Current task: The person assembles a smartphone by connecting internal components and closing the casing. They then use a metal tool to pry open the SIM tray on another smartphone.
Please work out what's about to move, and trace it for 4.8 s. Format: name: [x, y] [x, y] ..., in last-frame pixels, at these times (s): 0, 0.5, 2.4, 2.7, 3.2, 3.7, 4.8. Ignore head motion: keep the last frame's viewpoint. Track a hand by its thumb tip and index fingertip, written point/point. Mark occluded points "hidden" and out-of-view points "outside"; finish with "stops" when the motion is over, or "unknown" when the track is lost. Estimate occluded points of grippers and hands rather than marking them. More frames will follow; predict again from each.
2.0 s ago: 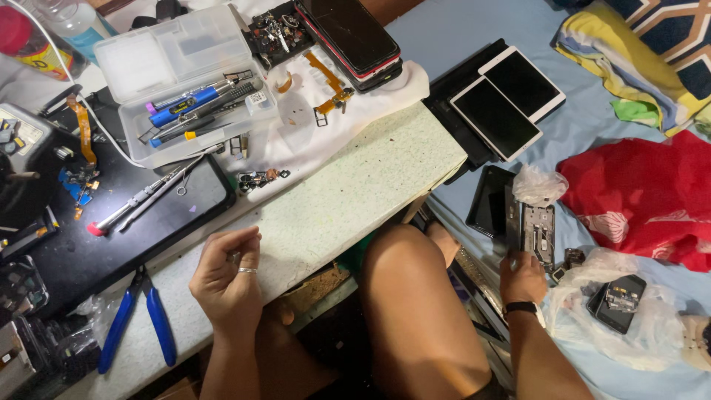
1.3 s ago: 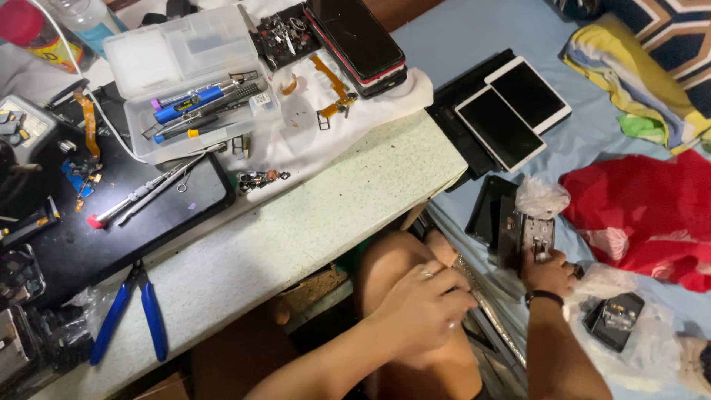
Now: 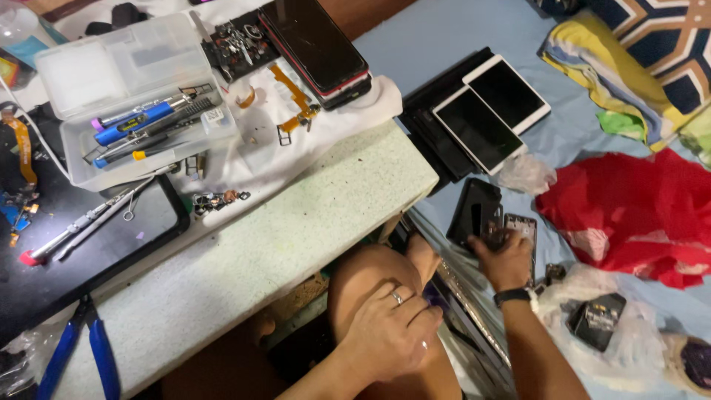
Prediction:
dark gray smartphone: hidden hidden hidden [521, 231] [417, 199] [277, 233] [296, 211]
opened dark purple smartphone: [514, 242] [525, 276] stops
left hand: [433, 321]/[432, 316] [425, 327]/[427, 315] [428, 337]/[427, 323] [431, 358]/[431, 343] [383, 338]/[372, 323] [300, 315]/[284, 293] [274, 297]/[242, 288]
right hand: [472, 242]/[508, 233] [541, 266]/[546, 267] [507, 235]/[519, 231] [517, 230]/[529, 218] [424, 225]/[423, 194] [353, 193]/[252, 180] [357, 153]/[258, 161]

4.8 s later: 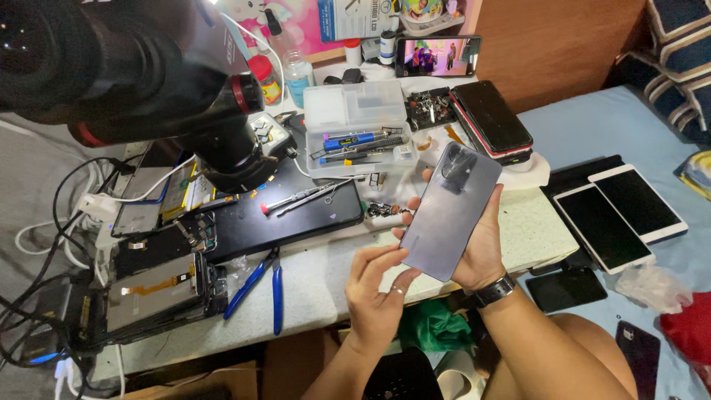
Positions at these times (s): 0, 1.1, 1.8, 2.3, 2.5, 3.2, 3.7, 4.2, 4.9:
dark gray smartphone: [451, 211] [431, 223] [419, 217] [413, 211] [411, 211] [398, 225] [395, 227] [397, 229] [408, 222]
left hand: [416, 270]/[402, 252] [385, 255]/[401, 240] [395, 276]/[391, 238] [378, 259]/[382, 230] [382, 263]/[378, 222] [411, 288]/[384, 215] [408, 294]/[385, 217] [409, 294]/[386, 218] [390, 268]/[380, 226]
right hand: [506, 182]/[430, 173] [455, 200]/[428, 185] [440, 206]/[437, 186] [448, 199]/[434, 183] [446, 199]/[431, 183] [413, 235]/[411, 189] [411, 232]/[415, 188] [412, 232]/[417, 188] [434, 209]/[427, 184]

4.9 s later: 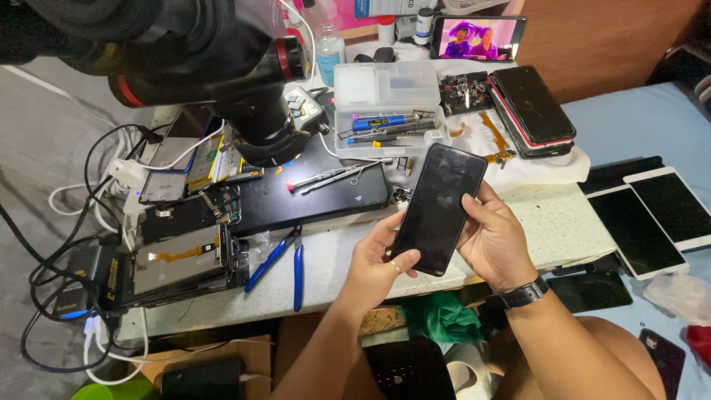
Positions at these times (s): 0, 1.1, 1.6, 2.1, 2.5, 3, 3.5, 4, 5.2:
dark gray smartphone: [439, 209] [439, 243] [435, 246] [435, 247] [434, 251] [431, 246] [435, 249] stops
left hand: [417, 254]/[409, 211] [402, 267]/[407, 248] [409, 277]/[408, 255] [410, 278]/[407, 262] [399, 262]/[394, 259] [377, 195]/[380, 190] [414, 178]/[412, 177] [409, 181]/[409, 177] [413, 248]/[410, 235]
right hand: [467, 198]/[461, 171] [470, 277]/[452, 231] [463, 279]/[449, 232] [465, 283]/[450, 233] [459, 281]/[447, 239] [455, 274]/[445, 240] [452, 273]/[447, 240] [449, 263]/[448, 233] [444, 243]/[445, 215]

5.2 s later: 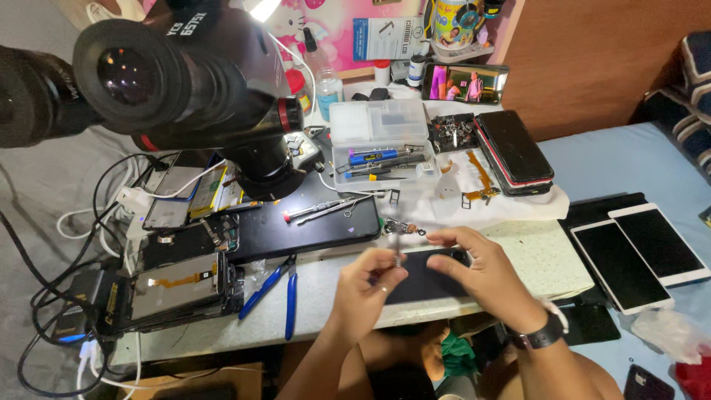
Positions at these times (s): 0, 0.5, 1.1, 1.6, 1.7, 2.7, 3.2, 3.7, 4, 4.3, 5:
slim metal pry tool: [398, 247] [333, 262] [329, 259] [322, 257] [323, 257] [327, 256] [321, 240] [326, 255] [331, 254] [327, 230] [327, 254]
left hand: [404, 272]/[401, 259] [367, 254]/[363, 248] [361, 255]/[345, 248] [354, 250]/[339, 247] [354, 250]/[339, 247] [361, 251]/[345, 248] [353, 241]/[339, 235] [361, 249]/[346, 244] [367, 249]/[352, 243] [356, 237]/[344, 231] [359, 246]/[343, 241]
right hand: [433, 267]/[434, 241] [436, 305]/[433, 243] [435, 298]/[437, 241] stops

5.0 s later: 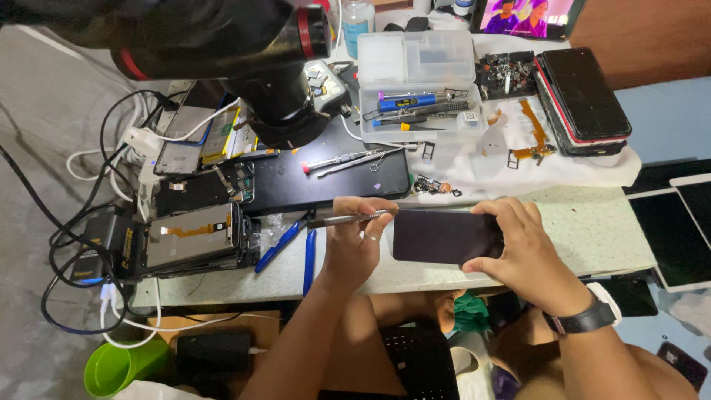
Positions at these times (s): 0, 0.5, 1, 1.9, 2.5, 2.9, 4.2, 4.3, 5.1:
slim metal pry tool: [350, 218] [347, 210] [350, 209] [352, 186] [349, 214] [350, 197] [343, 227] [348, 230] [367, 250]
left hand: [386, 211]/[369, 205] [387, 209]/[366, 204] [388, 208]/[368, 203] [383, 197]/[369, 189] [387, 211]/[368, 206] [386, 202]/[368, 195] [388, 219]/[380, 211] [394, 224]/[387, 216] [403, 229]/[398, 225]

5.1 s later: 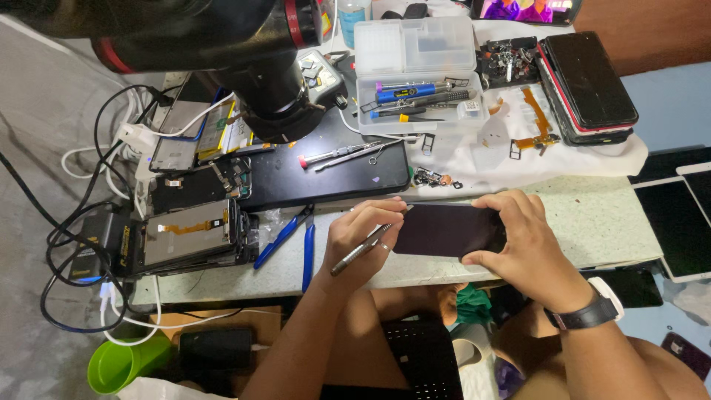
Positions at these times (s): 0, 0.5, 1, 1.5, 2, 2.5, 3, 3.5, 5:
slim metal pry tool: [366, 244] [363, 241] [367, 224] [370, 203] [364, 192] [375, 220] [367, 161] [367, 204] [355, 199]
left hand: [402, 223]/[396, 218] [402, 221]/[393, 217] [399, 216]/[395, 209] [401, 205]/[398, 198] [400, 202]/[394, 197] [403, 210]/[399, 206] [399, 193]/[391, 183] [398, 206]/[394, 202] [398, 202]/[393, 195]

